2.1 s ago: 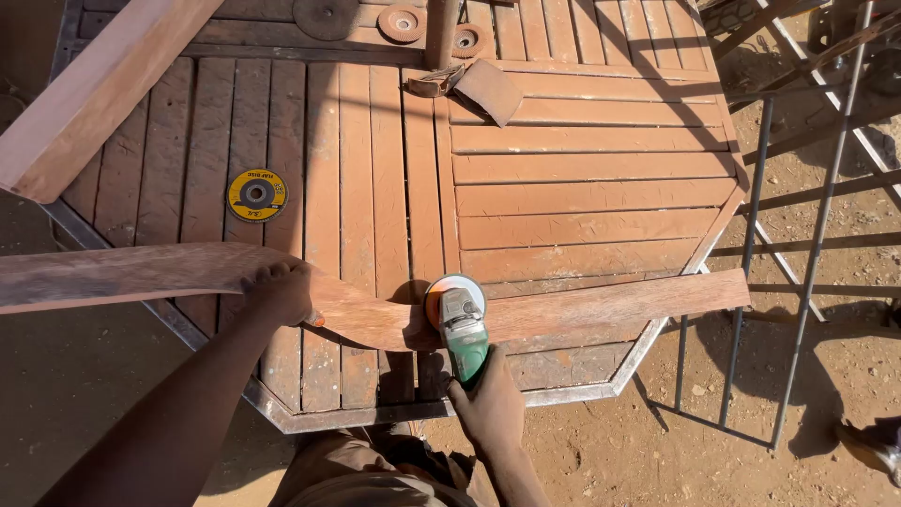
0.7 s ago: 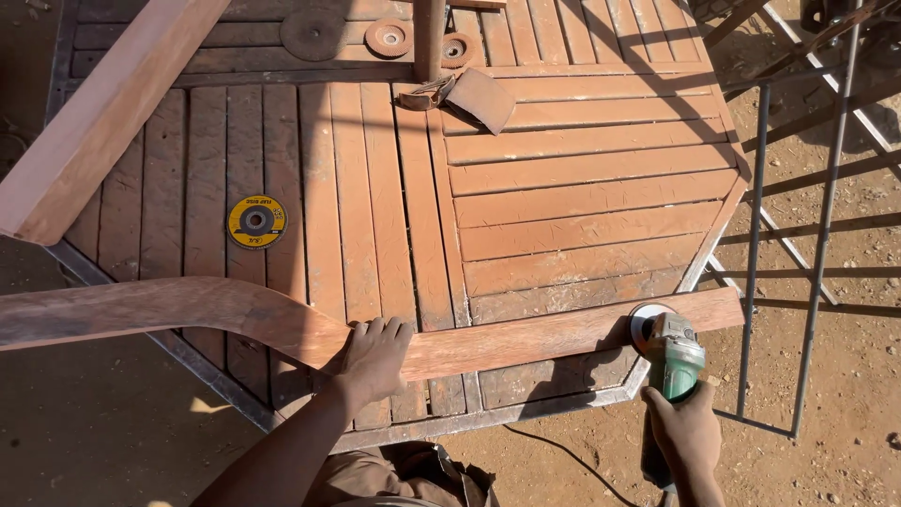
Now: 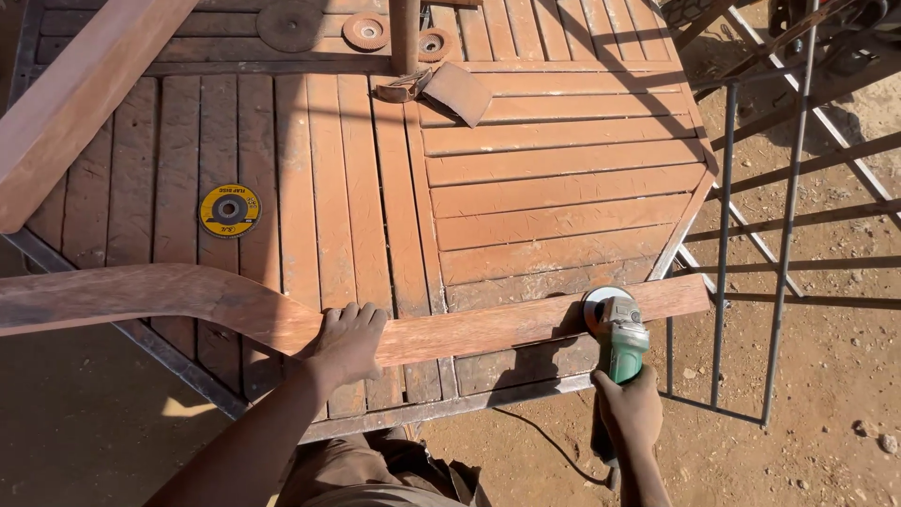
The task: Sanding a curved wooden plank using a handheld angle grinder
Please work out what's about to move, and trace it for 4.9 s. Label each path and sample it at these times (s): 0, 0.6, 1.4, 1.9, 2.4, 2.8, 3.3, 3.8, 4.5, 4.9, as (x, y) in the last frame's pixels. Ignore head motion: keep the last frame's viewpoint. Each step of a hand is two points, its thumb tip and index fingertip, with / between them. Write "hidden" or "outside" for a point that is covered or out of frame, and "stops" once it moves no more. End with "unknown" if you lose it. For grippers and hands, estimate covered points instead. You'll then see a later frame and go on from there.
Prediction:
green angle grinder: (624, 349) (520, 376) (516, 377) (525, 362) (642, 345) (505, 332) (646, 336) (398, 375) (395, 379) (549, 359)
long curved wooden plank: (345, 338) (343, 338) (335, 335) (333, 337) (336, 338) (340, 337) (335, 339) (308, 338) (290, 327) (328, 336)
left hand: (374, 376)/(380, 325) (373, 374)/(381, 323) (366, 373)/(368, 323) (363, 380)/(364, 324) (366, 382)/(365, 324) (358, 374)/(362, 326) (361, 375)/(364, 328) (303, 341)/(280, 287) (289, 346)/(273, 278) (367, 308)/(349, 304)
right hand: (596, 373)/(630, 379) (506, 415)/(540, 393) (505, 420)/(537, 407) (506, 398)/(540, 383) (612, 361)/(649, 371) (508, 374)/(535, 345) (611, 351)/(655, 358) (386, 422)/(420, 395) (373, 420)/(412, 401) (528, 391)/(565, 384)

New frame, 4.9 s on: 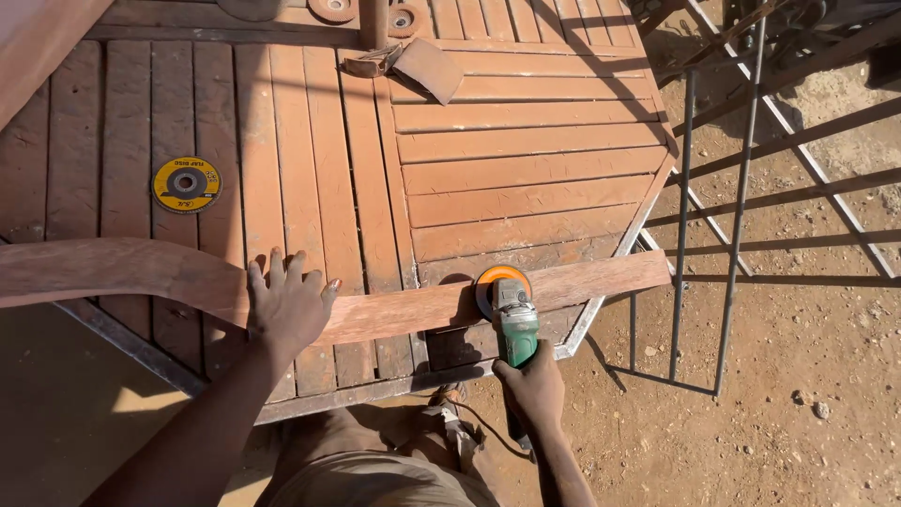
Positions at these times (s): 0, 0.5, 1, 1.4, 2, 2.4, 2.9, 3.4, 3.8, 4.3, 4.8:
green angle grinder: (518, 332) (588, 333) (623, 344) (576, 341) (690, 321) (614, 338) (688, 321) (646, 312) (625, 307) (716, 289) (643, 294)
long curved wooden plank: (296, 313) (334, 318) (329, 322) (345, 322) (355, 318) (364, 319) (360, 319) (360, 318) (354, 320) (402, 306) (403, 308)
left hand: (336, 284)/(317, 280) (393, 272)/(387, 268) (396, 268)/(390, 271) (437, 270)/(425, 276) (447, 265)/(434, 277) (446, 270)/(436, 277) (445, 271)/(435, 278) (444, 270)/(436, 277) (446, 278)/(433, 274) (523, 263)/(499, 275) (510, 264)/(494, 271)
right hand: (498, 363)/(533, 356) (566, 359)/(596, 357) (599, 365)/(630, 361) (562, 369)/(590, 349) (663, 336)/(693, 340) (612, 368)/(630, 350) (666, 338)/(695, 342) (630, 336)/(659, 332) (611, 334)/(638, 321) (695, 303)/(724, 304) (636, 321)/(663, 302)

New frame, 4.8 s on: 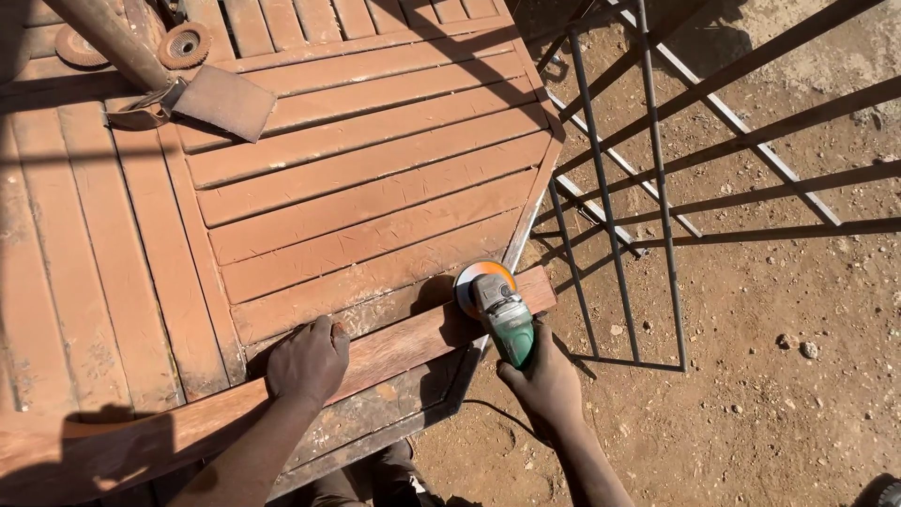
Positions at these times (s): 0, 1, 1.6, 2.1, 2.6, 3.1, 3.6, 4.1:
green angle grinder: (510, 330) (599, 311) (523, 338) (520, 348) (606, 345) (519, 362) (529, 326) (534, 334)
long curved wooden plank: (176, 432) (173, 437) (187, 429) (188, 427) (194, 423) (212, 419) (246, 402) (257, 390)
right hand: (501, 367)/(536, 334) (572, 333)/(612, 324) (512, 374)/(542, 352) (503, 386)/(536, 371) (581, 368)/(619, 369) (500, 393)/(532, 378) (501, 346)/(536, 348) (509, 355)/(541, 352)

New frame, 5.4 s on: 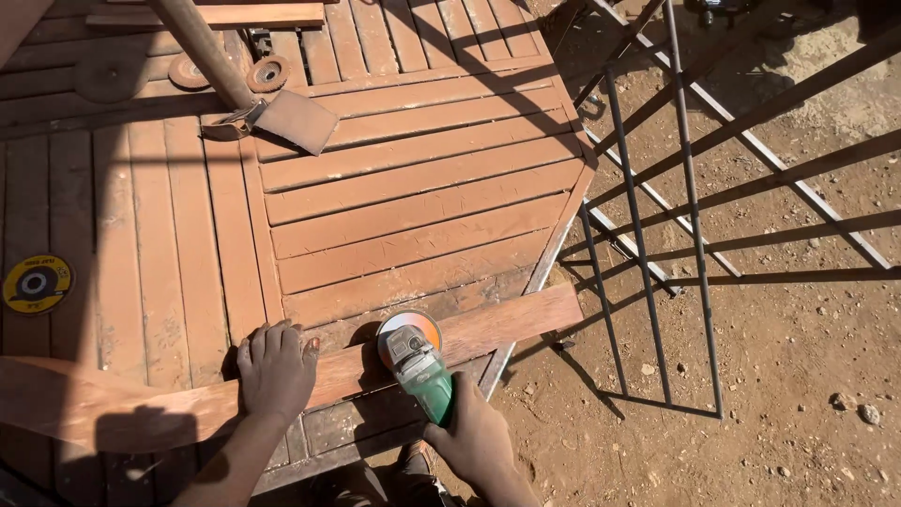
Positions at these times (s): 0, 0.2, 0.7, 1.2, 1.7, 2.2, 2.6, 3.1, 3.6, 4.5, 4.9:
green angle grinder: (425, 380) (488, 353) (461, 359) (138, 469) (335, 441) (257, 448) (226, 438) outside outside outside outside
long curved wooden plank: (190, 414) (178, 415) (141, 421) (59, 412) (86, 410) (111, 412) (78, 412) (81, 397) (27, 392) outside outside
left hand: (311, 351)/(297, 330) (273, 422)/(235, 364) (253, 437)/(216, 362) (13, 458)/outside (13, 457)/outside (10, 453)/(3, 404) outside outside outside outside outside
right hand: (430, 427)/(454, 398) (478, 393)/(507, 370) (436, 392)/(477, 387) outside/(172, 492) (299, 476)/(349, 473) (223, 498)/(278, 474) (183, 478)/(245, 467) outside outside outside outside

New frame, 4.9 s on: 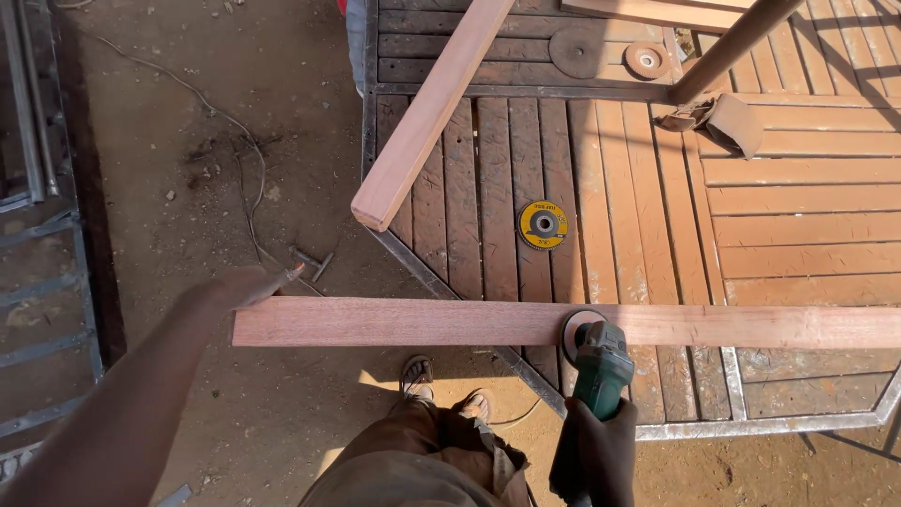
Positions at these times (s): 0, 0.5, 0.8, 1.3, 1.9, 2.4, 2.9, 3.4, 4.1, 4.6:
green angle grinder: (600, 377) (417, 371) (515, 372) (304, 342) (244, 342) (268, 363) (264, 379) (401, 393) (380, 356) (310, 334)
long curved wooden plank: (612, 325) (612, 327) (589, 328) (556, 332) (539, 332) (527, 329) (526, 328) (526, 326) (535, 325) (543, 327)
left hand: (299, 268)/(277, 283) (232, 271)/(273, 287) (252, 289)/(265, 298) (260, 295)/(271, 301) (274, 293)/(288, 297) (264, 294)/(276, 297) (265, 293)/(278, 298) (258, 293)/(272, 298) stops
right hand: (572, 400)/(600, 404) (418, 422)/(443, 382) (489, 404)/(523, 401) (282, 390)/(323, 372) (224, 390)/(266, 366) (236, 407)/(284, 394) (231, 426)/(281, 403) (362, 417)/(413, 421) (348, 390)/(394, 383) (286, 375)/(326, 362)

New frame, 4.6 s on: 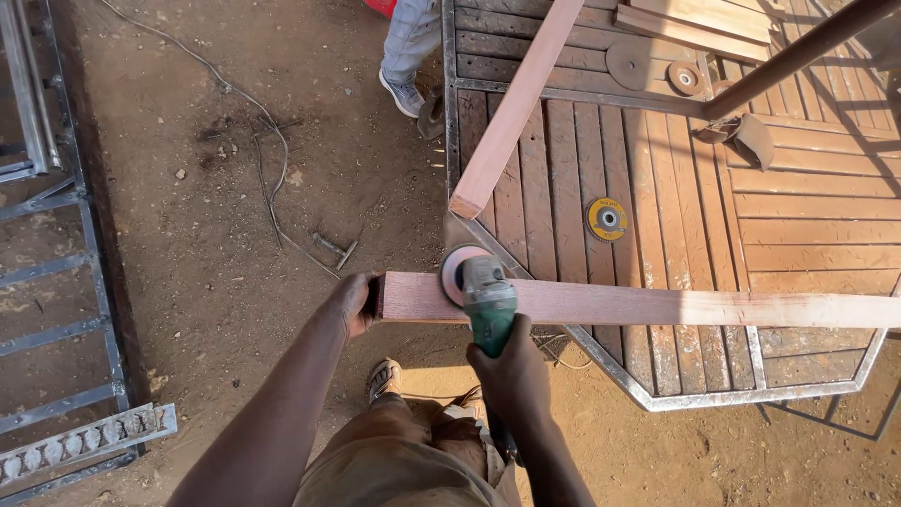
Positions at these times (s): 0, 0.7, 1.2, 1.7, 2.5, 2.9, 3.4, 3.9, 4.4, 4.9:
green angle grinder: (490, 313) (620, 346) (507, 353) (529, 341) (724, 330) (729, 334) (599, 326) (738, 309) (708, 323) (655, 356)
long curved wooden plank: (669, 308) (674, 307) (676, 307) (682, 309) (696, 306) (705, 307) (695, 303) (698, 302) (691, 305) (679, 308)
left hand: (378, 275)/(391, 285) (375, 277)/(391, 285) (375, 277)/(393, 283) (378, 270)/(395, 276) (400, 260)/(390, 285) (404, 249)/(413, 271) (396, 252)/(404, 264) (405, 251)/(408, 266) (392, 255)/(394, 268) (378, 260)/(384, 271)
right hand: (473, 350)/(506, 338) (594, 364)/(625, 370) (492, 392)/(520, 370) (508, 374)/(539, 370) (709, 354)/(733, 355) (712, 358)/(736, 362) (598, 364)/(614, 338) (718, 329)/(743, 336) (698, 345)/(712, 350) (651, 388)/(663, 368)

